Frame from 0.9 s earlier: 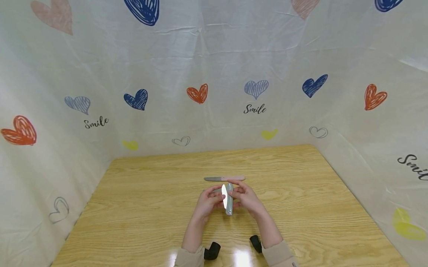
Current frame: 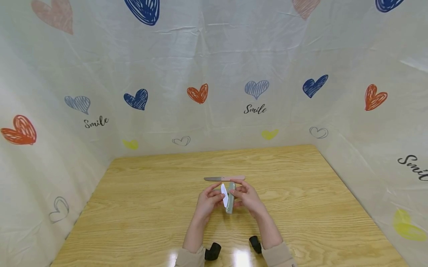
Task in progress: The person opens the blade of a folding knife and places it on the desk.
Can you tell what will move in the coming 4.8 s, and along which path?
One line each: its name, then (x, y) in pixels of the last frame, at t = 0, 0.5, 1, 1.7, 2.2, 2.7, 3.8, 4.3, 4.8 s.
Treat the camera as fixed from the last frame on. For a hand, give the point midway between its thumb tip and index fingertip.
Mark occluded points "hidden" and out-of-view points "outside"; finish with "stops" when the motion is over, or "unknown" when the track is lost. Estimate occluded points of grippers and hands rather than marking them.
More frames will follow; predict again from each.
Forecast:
green-handled folding knife: (229, 200) (229, 199) (230, 198) (227, 195) (226, 194) (226, 190) (226, 187) stops
left hand: (221, 190) (219, 189) (217, 188) (208, 188) (205, 189) stops
right hand: (229, 187) (232, 186) (237, 184) (240, 183) (242, 184) stops

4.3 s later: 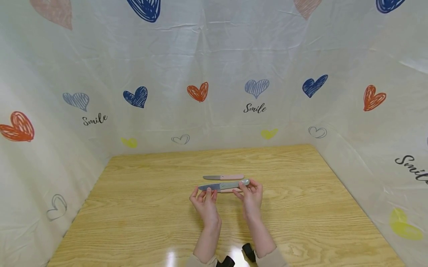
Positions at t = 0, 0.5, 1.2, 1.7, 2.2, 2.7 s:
green-handled folding knife: (225, 185) (225, 185) (229, 186) (229, 194) (227, 200) (226, 202)
left hand: (200, 189) (201, 189) (203, 190) (202, 197) (201, 204) (202, 206)
right hand: (244, 182) (243, 181) (250, 186) (249, 198) (246, 202) (246, 206)

